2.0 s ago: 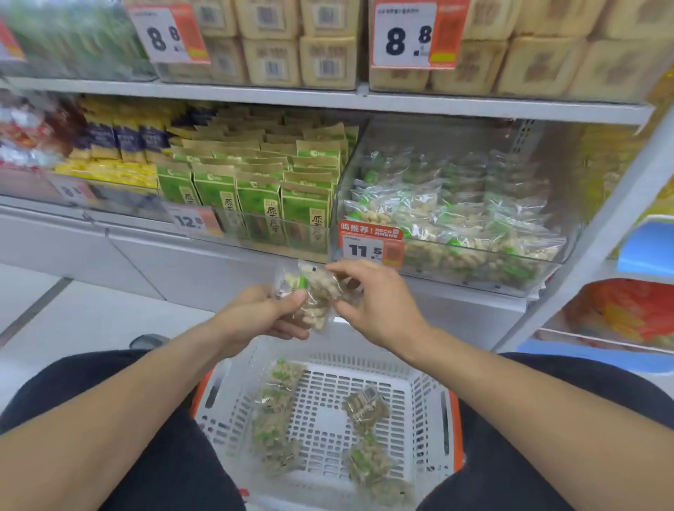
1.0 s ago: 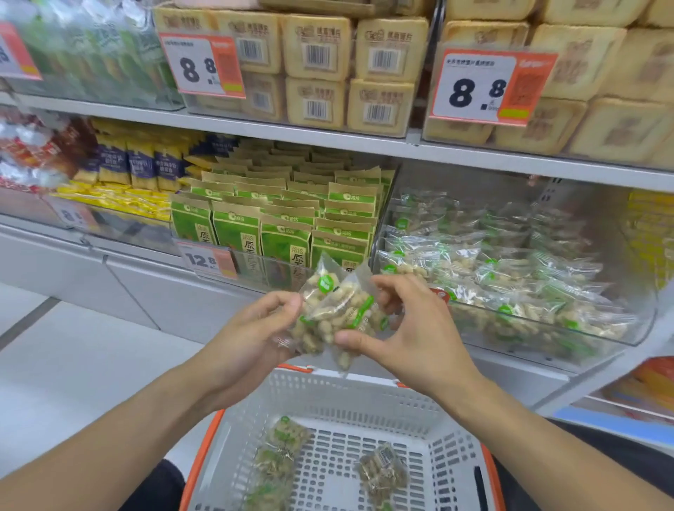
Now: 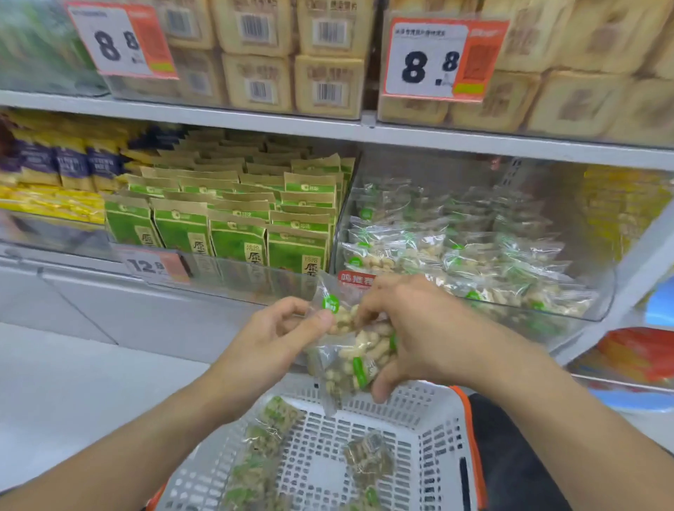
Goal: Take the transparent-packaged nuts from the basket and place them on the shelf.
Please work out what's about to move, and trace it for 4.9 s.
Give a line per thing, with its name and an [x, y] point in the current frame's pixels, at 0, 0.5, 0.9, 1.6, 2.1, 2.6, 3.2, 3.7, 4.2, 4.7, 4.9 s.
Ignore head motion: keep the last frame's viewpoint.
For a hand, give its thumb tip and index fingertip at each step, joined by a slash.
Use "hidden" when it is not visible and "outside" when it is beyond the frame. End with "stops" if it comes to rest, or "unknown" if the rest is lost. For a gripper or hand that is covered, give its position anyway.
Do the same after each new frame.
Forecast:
clear bags of nuts held together: [353, 348] [341, 312] [346, 268] [407, 198] [397, 163] [388, 167] [381, 174] stops
clear bag of nuts with green label: [365, 501] [365, 501] [365, 501] [365, 501] [365, 501] [365, 501] [365, 501] [365, 501] [365, 501] [336, 502] [313, 490]
clear bag of nuts with green label: [368, 457] [368, 457] [368, 457] [368, 457] [368, 457] [368, 457] [368, 457] [368, 457] [368, 457] [361, 445] [354, 445]
left hand: [339, 308]/[334, 320] [337, 326]/[330, 296] [329, 260]/[339, 265] [335, 268]/[337, 245] [340, 271]/[345, 248] [341, 269]/[342, 252] [332, 266]/[335, 260] [357, 390]/[355, 385] outside/[339, 485] [333, 503]/[316, 494] [316, 494]/[300, 486]
right hand: [368, 408]/[355, 330] [369, 286]/[385, 237] [362, 305]/[375, 257] [404, 202]/[410, 199] [389, 169]/[420, 165] [397, 163]/[418, 162] [405, 185]/[413, 190] [380, 379]/[379, 363] [375, 485]/[379, 440] [368, 460]/[392, 448] [360, 455]/[396, 442]

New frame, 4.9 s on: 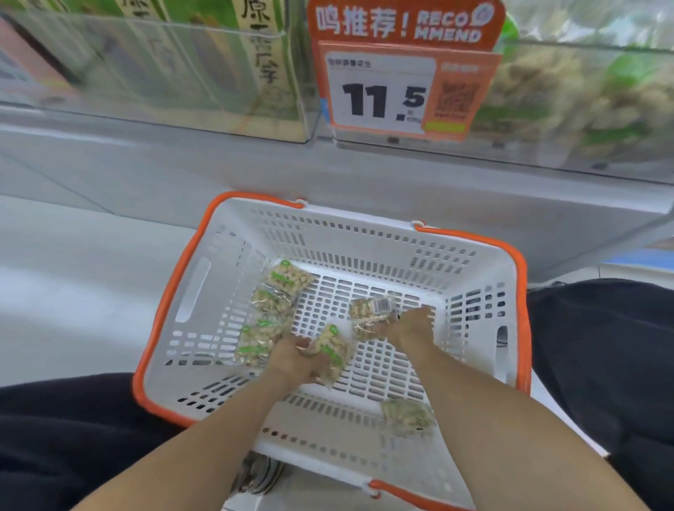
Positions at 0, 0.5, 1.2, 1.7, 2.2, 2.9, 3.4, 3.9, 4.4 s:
clear bag of nuts with green label: [329, 352] [238, 286] [102, 119] [116, 123] outside outside outside outside outside
clear bag of nuts with green label: [372, 315] [256, 264] outside hidden hidden hidden hidden hidden hidden
left hand: [328, 359]/[311, 351] [227, 308]/[224, 300] [38, 190]/[156, 157] [149, 191]/[136, 102] outside [335, 18]/outside [353, 46]/outside [354, 47]/outside [356, 48]/outside
right hand: [378, 324]/[421, 311] [283, 259]/[295, 243] [102, 226]/[164, 203] [92, 114]/outside unknown

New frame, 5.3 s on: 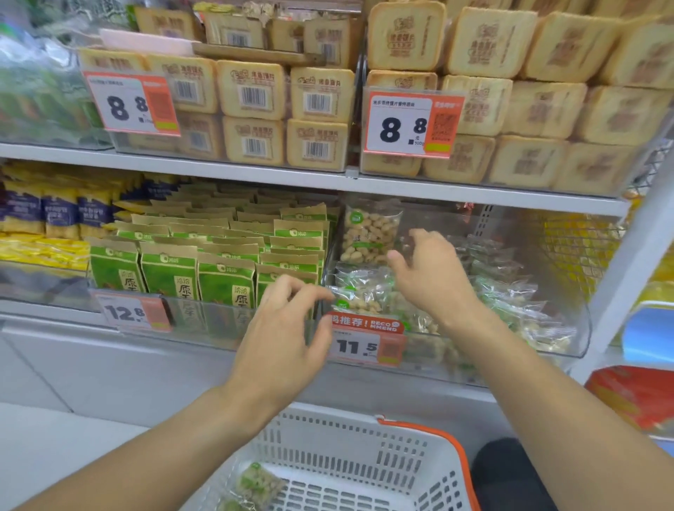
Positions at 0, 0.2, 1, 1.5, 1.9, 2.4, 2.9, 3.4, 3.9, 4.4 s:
clear bag of nuts with green label: hidden hidden outside outside outside [397, 415] [372, 347] [353, 350] [439, 276] [430, 229]
clear bag of nuts with green label: hidden outside outside outside outside [319, 382] [322, 341] hidden hidden hidden
left hand: [331, 314]/[337, 294] [342, 346]/[351, 337] outside outside outside [333, 381]/[311, 368] [334, 324]/[345, 319] [361, 322]/[358, 317] [362, 313]/[349, 286] [351, 327]/[342, 307]
right hand: [392, 249]/[408, 238] [401, 315]/[395, 303] outside outside outside [404, 476]/[401, 384] [360, 403]/[373, 330] [351, 390]/[368, 323] [424, 309]/[444, 271] [411, 231]/[426, 232]

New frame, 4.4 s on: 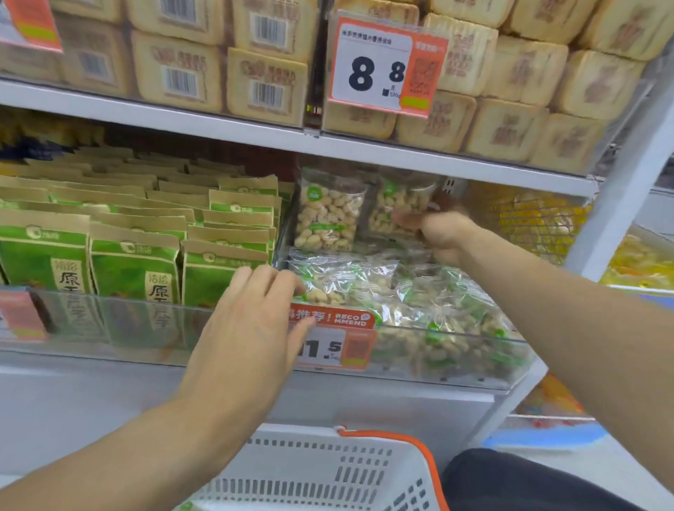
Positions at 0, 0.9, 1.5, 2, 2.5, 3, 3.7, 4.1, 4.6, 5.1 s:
clear bag of nuts with green label: [400, 208] [384, 200] stops
clear bag of nuts with green label: outside outside outside outside outside outside outside [213, 415] [261, 343] [267, 314]
clear bag of nuts with green label: outside outside outside outside outside outside outside [158, 480] [186, 356] [195, 295]
left hand: [311, 323]/[299, 298] [308, 328]/[297, 302] [306, 330]/[299, 309] [310, 332]/[300, 310] [246, 483]/[239, 483] outside outside [190, 441]/[172, 462] [202, 355]/[179, 367] [266, 311]/[249, 294]
right hand: [379, 210]/[391, 216] [369, 201]/[373, 192] [380, 195]/[390, 205] [409, 223]/[413, 227] [286, 463]/[293, 456] outside outside [226, 450]/[220, 438] [274, 367]/[278, 341] [276, 356]/[285, 313]

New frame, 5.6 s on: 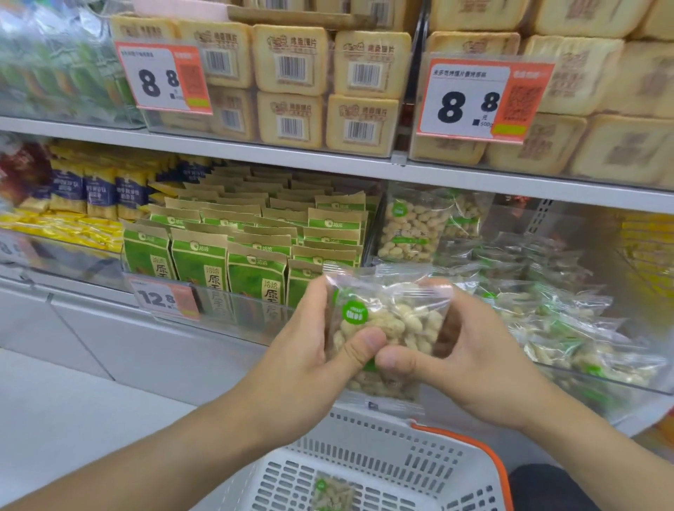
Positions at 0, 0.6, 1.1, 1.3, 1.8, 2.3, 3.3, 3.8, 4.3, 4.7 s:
clear bag of nuts with green label: [390, 332] [511, 248] [478, 231] [475, 232] [476, 231] [476, 231] [476, 231] [476, 231] [476, 231] hidden
clear bag of nuts with green label: [333, 494] [333, 494] [333, 494] [333, 494] [333, 494] [333, 494] [326, 498] [336, 480] [429, 395] [509, 238]
clear bag of nuts with green label: hidden hidden hidden hidden hidden hidden outside outside [361, 388] [425, 231]
left hand: [384, 327]/[363, 308] [388, 337]/[386, 284] [378, 322]/[379, 288] [374, 317]/[375, 288] [370, 320]/[372, 290] [357, 393]/[360, 388] outside outside [363, 407]/[368, 369] [411, 244]/[409, 211]
right hand: [386, 372]/[399, 294] [496, 257]/[513, 248] [470, 233]/[498, 223] [466, 244]/[491, 224] [477, 250]/[508, 262] [394, 361]/[394, 344] outside outside/[338, 500] [452, 435]/[467, 392] [502, 268]/[528, 251]

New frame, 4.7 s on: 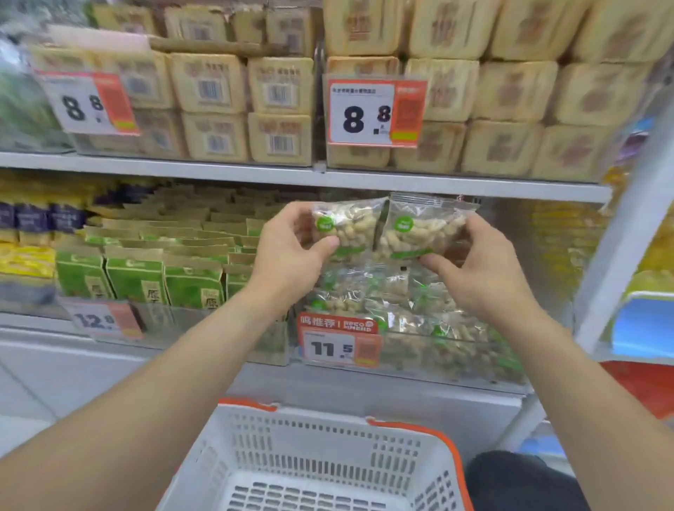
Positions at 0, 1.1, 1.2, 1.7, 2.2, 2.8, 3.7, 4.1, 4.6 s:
clear bag of nuts with green label: [421, 230] [403, 239] stops
left hand: [336, 241]/[330, 212] [367, 262]/[345, 211] [375, 279]/[356, 239] [388, 281]/[358, 243] [392, 276]/[372, 234] [395, 283]/[378, 261] [378, 331]/[385, 284] [217, 257]/[223, 245] [195, 258]/[204, 227]
right hand: [420, 257]/[439, 240] [415, 245]/[433, 241] [417, 247]/[431, 237] [413, 251]/[423, 243] [407, 246]/[412, 213] [465, 268]/[466, 244] [385, 317]/[385, 290] [228, 237]/[246, 202] [212, 231]/[266, 216]

